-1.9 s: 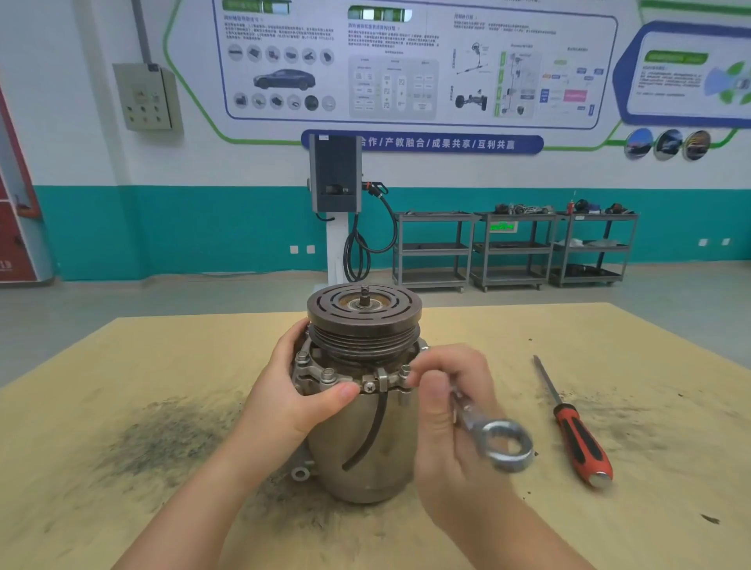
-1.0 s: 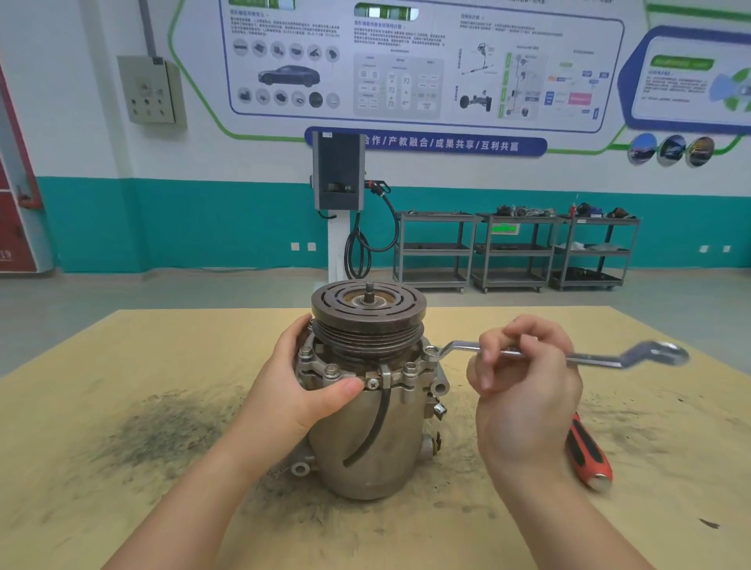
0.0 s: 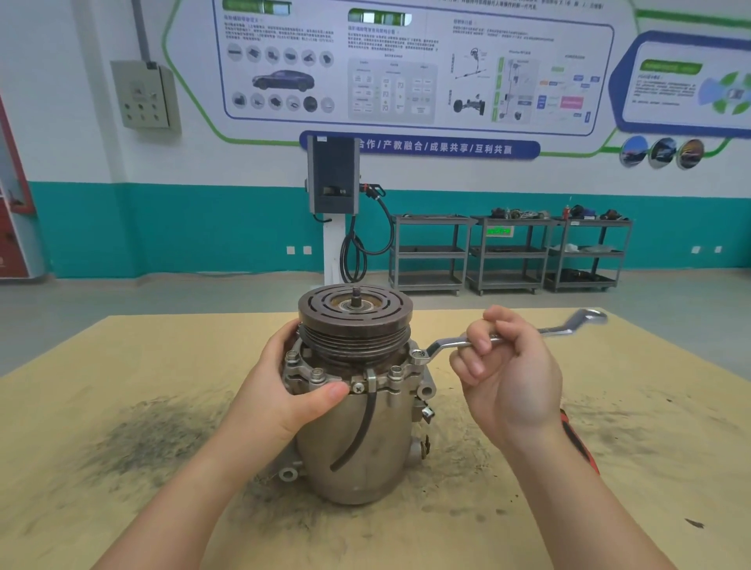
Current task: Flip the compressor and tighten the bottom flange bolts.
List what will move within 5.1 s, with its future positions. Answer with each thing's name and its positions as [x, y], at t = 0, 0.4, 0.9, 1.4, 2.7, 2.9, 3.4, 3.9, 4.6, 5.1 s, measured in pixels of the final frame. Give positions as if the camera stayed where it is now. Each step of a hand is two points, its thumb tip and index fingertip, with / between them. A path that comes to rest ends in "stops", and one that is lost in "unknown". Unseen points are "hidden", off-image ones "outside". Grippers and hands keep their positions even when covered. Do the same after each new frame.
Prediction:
silver offset ring wrench: [512, 335] [493, 411] [550, 346] [531, 351] [503, 330] [500, 331] [403, 426] [509, 336] [542, 371] [519, 335]
left hand: [344, 393]/[316, 318] [347, 394]/[318, 319] [386, 386]/[288, 319] [391, 390]/[286, 320] [362, 386]/[306, 306] [362, 385]/[307, 306] [364, 387]/[307, 307] [363, 385]/[307, 306] stops
right hand: [490, 328]/[488, 320] [447, 356]/[419, 339] [515, 336]/[515, 323] [502, 337]/[498, 328] [478, 326]/[497, 312] [477, 324]/[505, 306] [375, 389]/[389, 379] [499, 321]/[494, 331] [497, 333]/[460, 351] [497, 315]/[483, 336]

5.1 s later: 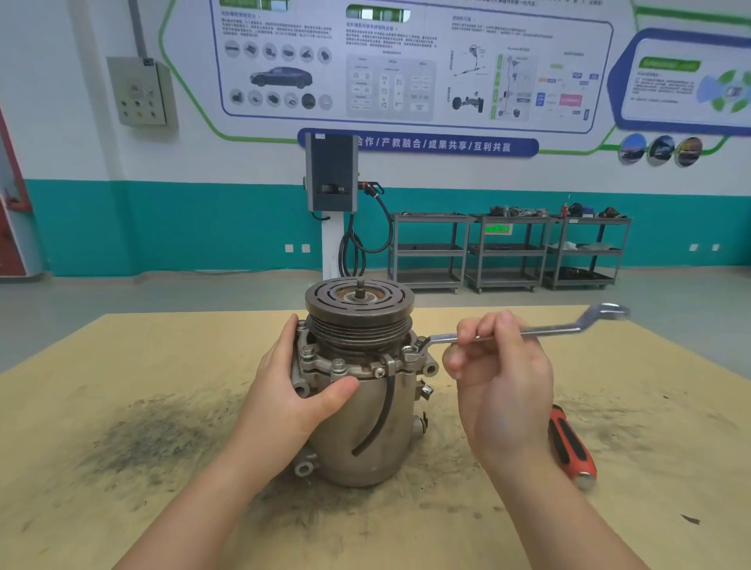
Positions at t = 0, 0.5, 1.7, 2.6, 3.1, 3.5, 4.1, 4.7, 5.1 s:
silver offset ring wrench: [516, 333] [541, 338] [510, 324] [483, 405] [512, 323] [483, 326] [366, 434] [489, 332] [515, 370]
left hand: [357, 381]/[305, 303] [358, 384]/[308, 306] [359, 381]/[301, 302] [359, 383]/[303, 303] [353, 387]/[307, 304] [349, 380]/[316, 307] [358, 382]/[334, 310] [352, 381]/[310, 301] [350, 381]/[313, 301]
right hand: [495, 313]/[480, 333] [513, 313]/[473, 336] [502, 306]/[481, 321] [444, 360]/[412, 366] [501, 306]/[520, 283] [494, 306]/[482, 313] [346, 405]/[360, 382] [494, 316]/[480, 323] [497, 342]/[469, 343]

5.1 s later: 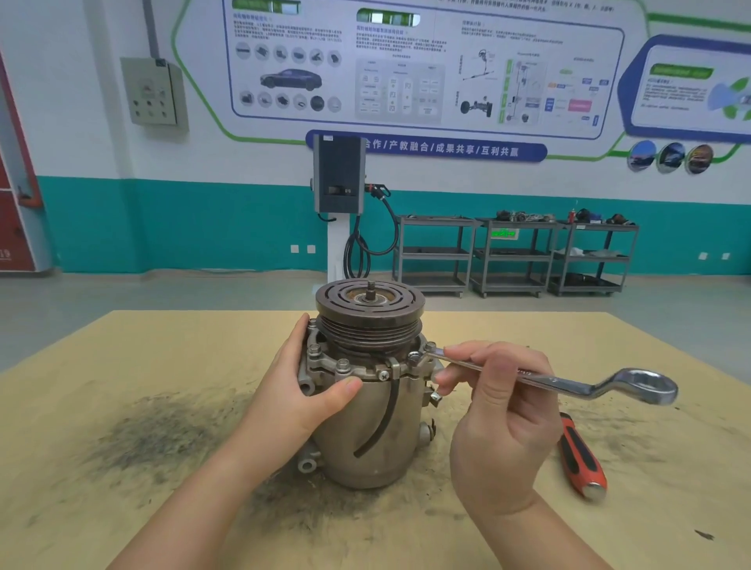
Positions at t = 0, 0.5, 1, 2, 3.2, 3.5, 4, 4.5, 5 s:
silver offset ring wrench: [530, 377] [558, 344] [484, 337] [541, 337] [528, 362] [416, 433] [522, 334] [540, 372] [535, 335]
left hand: [358, 384]/[321, 303] [359, 382]/[327, 310] [353, 376]/[328, 313] [354, 384]/[330, 308] [366, 386]/[332, 310] [371, 389]/[327, 311] [338, 386]/[333, 318] [340, 387]/[333, 314] [335, 389]/[315, 306]
right hand: [511, 348]/[483, 348] [551, 315]/[504, 327] [489, 318]/[480, 328] [537, 314]/[506, 333] [508, 346]/[498, 363] [395, 390]/[374, 394] [513, 321]/[508, 338] [499, 351]/[488, 366] [520, 319]/[505, 340]

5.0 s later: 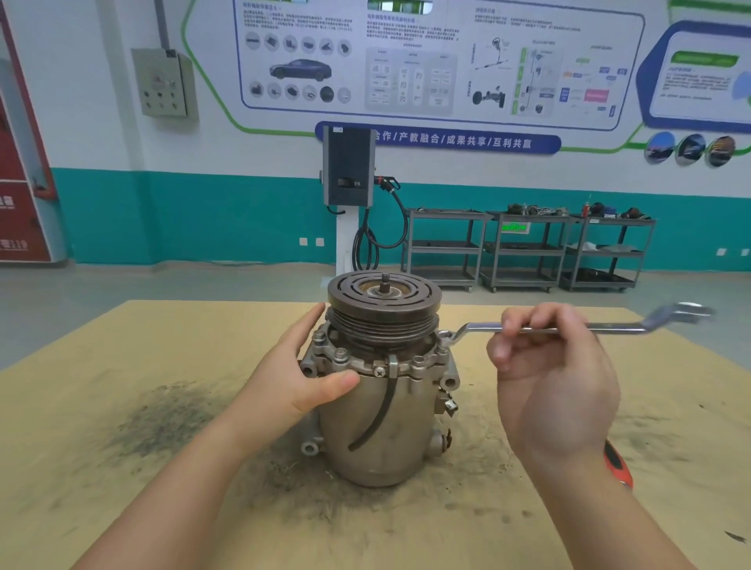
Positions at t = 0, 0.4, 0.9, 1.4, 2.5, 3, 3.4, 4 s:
silver offset ring wrench: [568, 328] [509, 331] [548, 405] [555, 333] [535, 341] [617, 364] [542, 348] [512, 349]
left hand: [355, 380]/[333, 296] [341, 367]/[337, 321] [351, 383]/[341, 325] [354, 379]/[341, 327] [417, 389]/[320, 313] [424, 386]/[316, 322] [396, 387]/[296, 296] [377, 413]/[327, 302]
right hand: [549, 311]/[536, 332] [505, 317]/[511, 330] [511, 362]/[462, 377] [562, 302]/[522, 332] [532, 315]/[516, 345] [588, 330]/[559, 345] [526, 326]/[527, 361] [500, 327]/[497, 354]

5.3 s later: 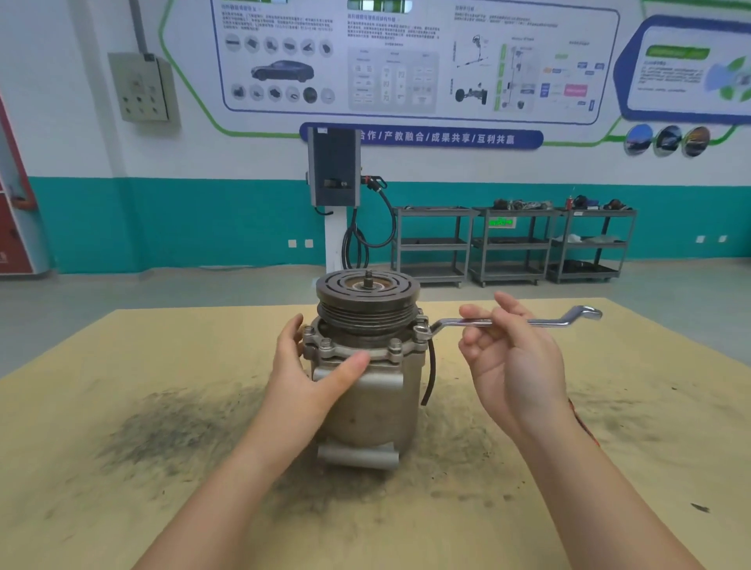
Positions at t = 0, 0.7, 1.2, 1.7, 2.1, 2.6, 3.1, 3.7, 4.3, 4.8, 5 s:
silver offset ring wrench: [512, 322] [497, 318] [526, 324] [543, 318] [505, 313] [528, 350] [509, 318] [539, 314] [491, 359] [515, 317] [505, 313]
left hand: [370, 355]/[305, 304] [380, 379]/[316, 305] stops
right hand: [489, 311]/[494, 293] [478, 308]/[492, 299] [510, 302]/[511, 304] [526, 295]/[502, 301] [502, 300]/[490, 304] [485, 317]/[449, 326] [498, 305]/[488, 313] [531, 299]/[496, 305] [446, 328]/[425, 340] [510, 302]/[482, 310] [504, 296]/[481, 307]

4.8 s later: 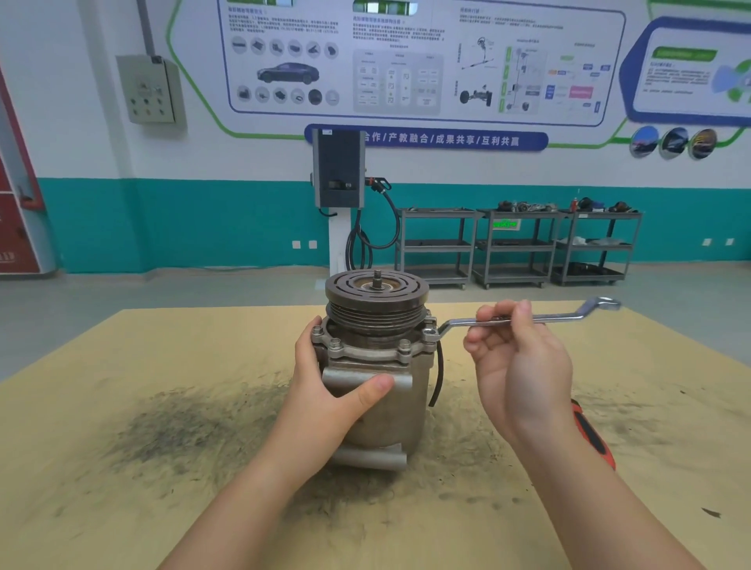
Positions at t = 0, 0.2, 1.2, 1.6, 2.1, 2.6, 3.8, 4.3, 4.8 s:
metal compressor with pulley: [375, 370] [376, 370] [375, 370] [376, 371] [377, 371] [375, 371] [388, 379] stops
silver offset ring wrench: [523, 319] [513, 315] [536, 329] [556, 325] [535, 330] [541, 326] [549, 330] [567, 349] [571, 316]
left hand: [395, 379]/[325, 307] [391, 379]/[324, 309] [392, 376]/[320, 306] [392, 371]/[310, 303] [396, 383]/[324, 310] [392, 381]/[323, 310] [418, 388]/[347, 330] [402, 386]/[336, 310] [407, 379]/[334, 301]
right hand: [518, 304]/[490, 311] [512, 298]/[490, 308] [510, 304]/[481, 324] [517, 299]/[483, 321] [514, 304]/[490, 327] [518, 303]/[494, 326] [531, 311]/[524, 328] [532, 316]/[505, 337] [551, 293]/[513, 312]

